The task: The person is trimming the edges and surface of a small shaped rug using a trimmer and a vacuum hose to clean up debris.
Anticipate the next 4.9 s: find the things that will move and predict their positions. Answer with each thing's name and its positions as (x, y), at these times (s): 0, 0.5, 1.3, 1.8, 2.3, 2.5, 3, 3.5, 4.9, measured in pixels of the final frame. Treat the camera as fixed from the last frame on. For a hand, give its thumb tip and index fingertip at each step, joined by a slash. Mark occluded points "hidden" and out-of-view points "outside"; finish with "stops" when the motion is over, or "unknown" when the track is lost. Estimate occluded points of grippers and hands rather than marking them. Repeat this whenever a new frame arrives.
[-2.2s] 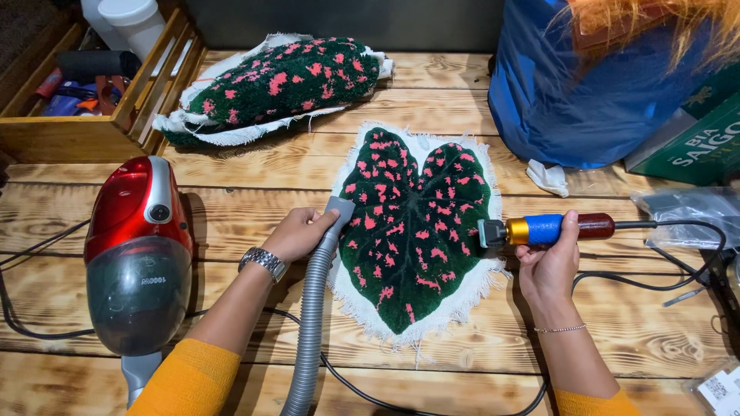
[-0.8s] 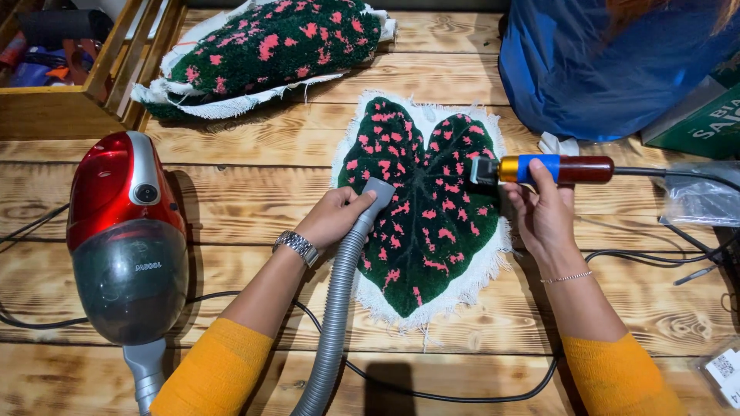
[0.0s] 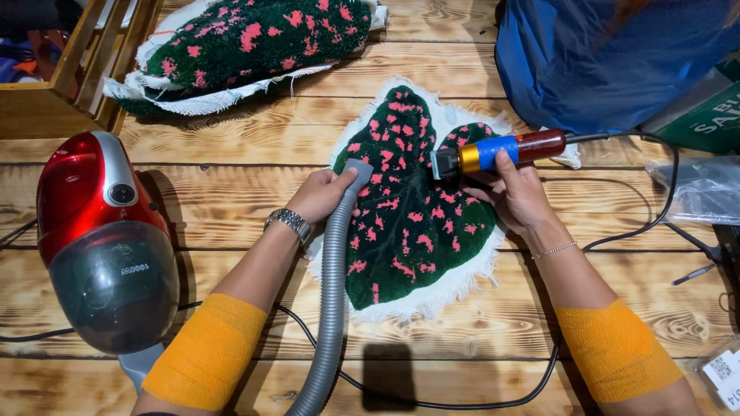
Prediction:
maroon electric trimmer with blue tape: (499, 153) (501, 216) (502, 159) (476, 160) (474, 155) (467, 155) (463, 153) (455, 155) (447, 161)
grey ribbed vacuum hose with nozzle: (332, 283) (363, 276) (343, 308) (308, 313) (306, 304) (305, 304) (317, 307) (315, 309) (310, 311)
left hand: (354, 170)/(346, 188) (365, 135)/(354, 156) (411, 225)/(396, 247) (376, 230)/(364, 252) (368, 210)/(353, 231) (368, 210)/(355, 231) (380, 214)/(369, 236) (378, 214)/(368, 237) (373, 205)/(370, 231)
right hand: (500, 153)/(485, 148) (507, 215)/(490, 208) (507, 150)/(501, 152) (472, 154)/(473, 146) (470, 147)/(472, 139) (464, 148)/(467, 135) (458, 145)/(460, 132) (449, 149)/(452, 139) (442, 154)/(442, 150)

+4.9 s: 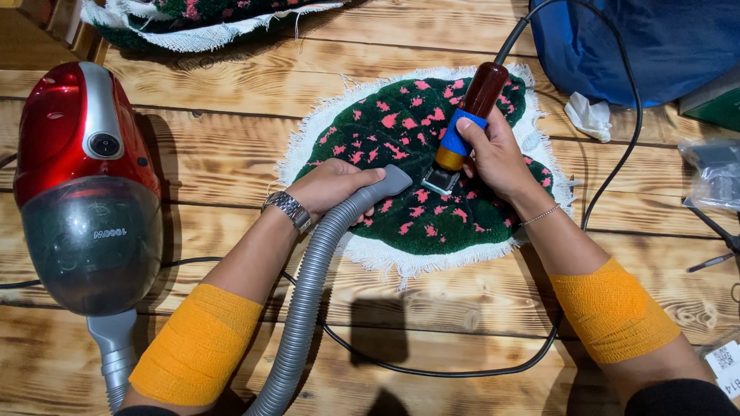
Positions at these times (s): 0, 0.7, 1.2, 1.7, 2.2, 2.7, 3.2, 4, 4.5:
maroon electric trimmer with blue tape: (467, 128) (513, 124) (501, 121) (495, 124) (492, 122) (481, 125) (484, 121) (472, 128) (474, 126)
grey ribbed vacuum hose with nozzle: (309, 281) (356, 286) (289, 289) (335, 286) (341, 285) (340, 286) (334, 284) stops
left hand: (382, 173)/(377, 200) (425, 160)/(405, 184) (391, 205)/(370, 230) (403, 178)/(387, 203) (406, 181)/(388, 207) (407, 181)/(390, 206) (401, 184)/(385, 209) stops
right hand: (463, 120)/(463, 116) (520, 110)/(516, 114) (504, 110)/(504, 105) (498, 117)/(495, 105) (496, 115)/(496, 100) (487, 117)/(482, 101) (490, 115)/(488, 92) (476, 120)/(470, 116) (481, 121)/(473, 112)

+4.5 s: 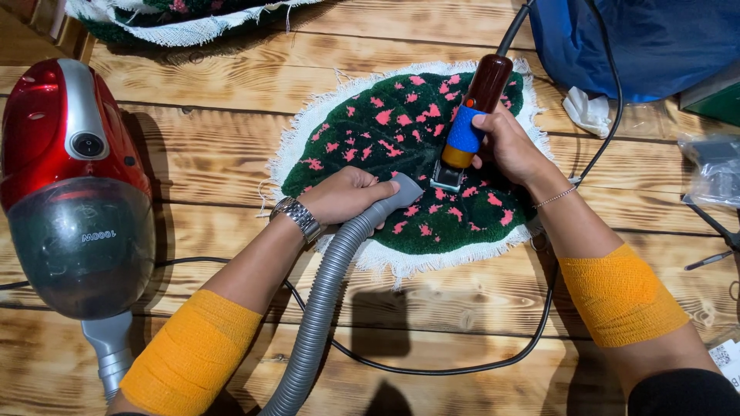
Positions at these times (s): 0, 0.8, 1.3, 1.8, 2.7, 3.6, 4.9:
maroon electric trimmer with blue tape: (471, 122) (472, 120) (465, 127) (463, 133) (464, 137) (468, 150) (547, 133)
grey ribbed vacuum hose with nozzle: (325, 287) (331, 287) (339, 293) (337, 295) (319, 291) (325, 293) (382, 305)
left hand: (397, 187)/(384, 211) (407, 194)/(391, 220) (416, 207)/(396, 234) (412, 211)/(392, 235) (395, 206)/(387, 229) (398, 206)/(391, 230) (456, 234)/(425, 247)
right hand: (478, 117)/(470, 108) (478, 113)/(463, 111) (474, 121)/(460, 116) (470, 127)/(460, 120) (472, 131)/(461, 125) (475, 145)/(463, 146) (572, 115)/(555, 123)

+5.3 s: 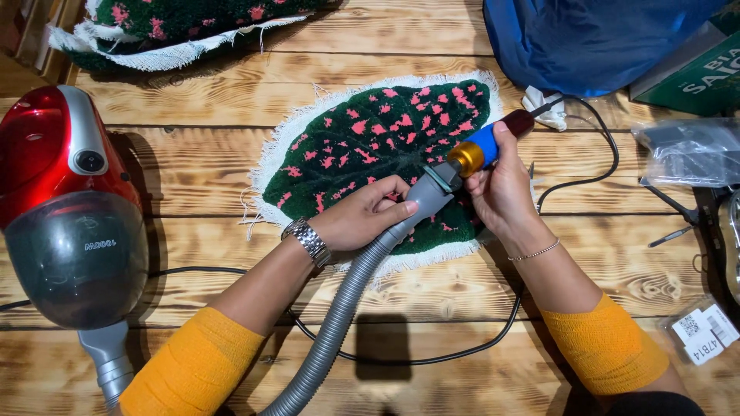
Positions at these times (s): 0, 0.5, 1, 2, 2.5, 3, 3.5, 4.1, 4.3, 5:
green and pink leaf-shaped rug: (387, 165) (391, 168) (406, 156) (399, 149) stops
maroon electric trimmer with blue tape: (486, 146) (509, 118) (489, 157) (453, 146) (455, 144) (448, 149) (444, 151) (447, 152) (447, 155) (451, 160)
grey ribbed vacuum hose with nozzle: (348, 295) (333, 299) (318, 280) (311, 305) (308, 306) (306, 307) (304, 307) (301, 310) stops
left hand: (415, 208)/(407, 211) (381, 211)/(378, 223) (338, 155)/(335, 168) (371, 221)/(364, 234) (370, 223)/(362, 235) (370, 222)/(363, 235) (369, 223)/(363, 234) (367, 229)/(360, 242) (368, 231)/(357, 244) (366, 234)/(354, 246)
right hand: (505, 122)/(478, 145) (530, 111)/(509, 111) (509, 145)/(491, 151) (438, 145)/(454, 131) (438, 142)/(457, 132) (432, 147)/(449, 135) (428, 150)/(442, 143) (432, 154)/(449, 140) (431, 157)/(448, 142) (433, 164)/(453, 150)

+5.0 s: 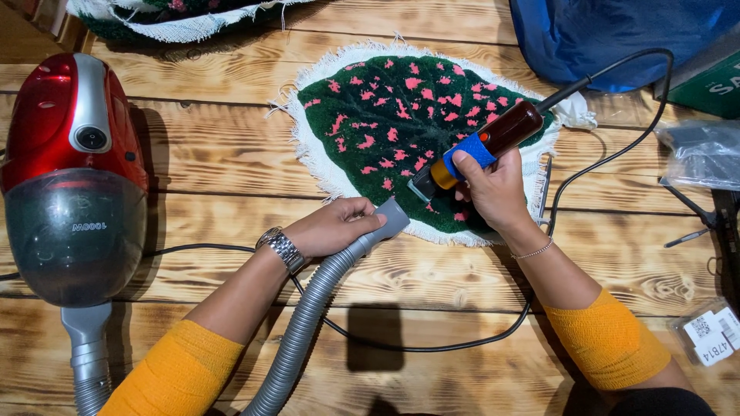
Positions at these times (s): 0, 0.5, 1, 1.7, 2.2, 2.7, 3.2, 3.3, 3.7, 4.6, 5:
maroon electric trimmer with blue tape: (475, 150) (471, 155) (475, 164) (473, 175) (475, 178) (471, 195) (473, 197) (471, 200) (478, 200) (536, 142) (517, 147)
left hand: (385, 221)/(371, 233) (385, 220)/(370, 233) (383, 223)/(371, 236) (382, 227)/(373, 239) (382, 228)/(372, 240) (379, 228)/(370, 240) (376, 228)/(369, 240) (376, 228)/(367, 240) (370, 231)/(365, 242) (397, 231)/(381, 242) (402, 208)/(392, 218)
right hand: (458, 153)/(478, 140) (453, 158)/(473, 145) (454, 167)/(475, 153) (452, 179)/(476, 164) (452, 181)/(479, 165) (441, 198)/(473, 182) (444, 198)/(478, 183) (441, 201)/(479, 183) (445, 203)/(485, 183) (527, 132)/(547, 117) (507, 139)/(519, 129)

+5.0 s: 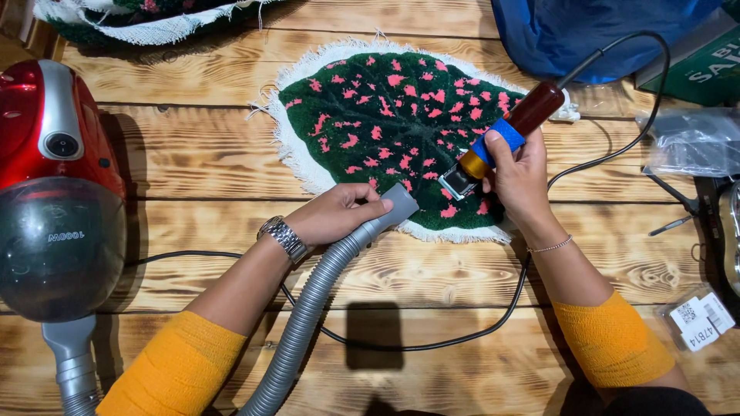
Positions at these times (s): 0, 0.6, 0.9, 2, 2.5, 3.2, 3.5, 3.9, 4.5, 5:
maroon electric trimmer with blue tape: (503, 140) (501, 140) (494, 142) (484, 145) (493, 141) (504, 146) (498, 152) (491, 156) (510, 160) (510, 162)
grey ribbed vacuum hose with nozzle: (313, 290) (328, 289) (327, 290) (321, 290) (320, 290) (321, 293) (321, 293) (322, 295) (324, 296) (328, 296)
left hand: (390, 205)/(381, 216) (398, 205)/(387, 222) (397, 206)/(387, 221) (389, 204)/(381, 220) (389, 206)/(381, 222) (391, 208)/(382, 224) (392, 210)/(384, 224) (393, 212)/(382, 227) (396, 217)/(385, 231) (401, 218)/(390, 232)
right hand: (492, 132)/(504, 121) (493, 131)/(503, 124) (485, 130)/(491, 125) (472, 142)/(487, 111) (478, 139)/(490, 122) (494, 140)/(505, 125) (487, 149)/(500, 134) (482, 154)/(493, 135) (501, 158)/(514, 148) (501, 159)/(515, 146)

